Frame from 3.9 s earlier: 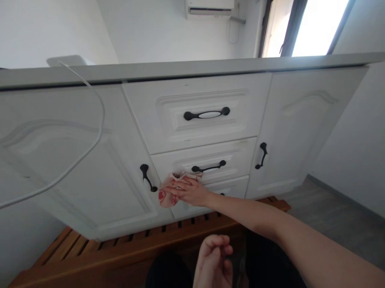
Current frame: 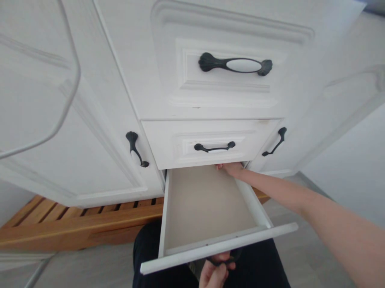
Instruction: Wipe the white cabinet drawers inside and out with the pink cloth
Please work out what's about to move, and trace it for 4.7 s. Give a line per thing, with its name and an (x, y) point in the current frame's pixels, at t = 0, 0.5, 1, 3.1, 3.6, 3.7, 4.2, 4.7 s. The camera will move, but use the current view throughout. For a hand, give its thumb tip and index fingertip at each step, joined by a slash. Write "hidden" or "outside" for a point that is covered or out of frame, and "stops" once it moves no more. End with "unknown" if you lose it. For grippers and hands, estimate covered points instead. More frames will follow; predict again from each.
pink cloth: (220, 167) (217, 170) (215, 172) (208, 168) (216, 226) (216, 205) (221, 183) (190, 216)
white drawer with black handle: hidden (212, 230) (215, 223) (219, 220) (219, 219) (220, 220) (218, 219) (218, 226)

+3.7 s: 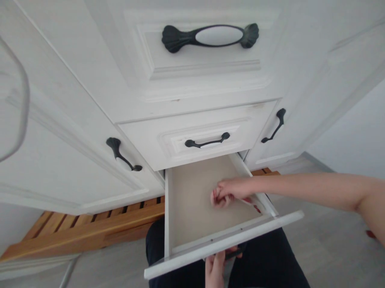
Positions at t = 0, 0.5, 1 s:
pink cloth: (219, 198) (222, 176) (191, 214)
right hand: (226, 200)/(221, 201) (225, 186)/(223, 183) (202, 218)/(195, 220)

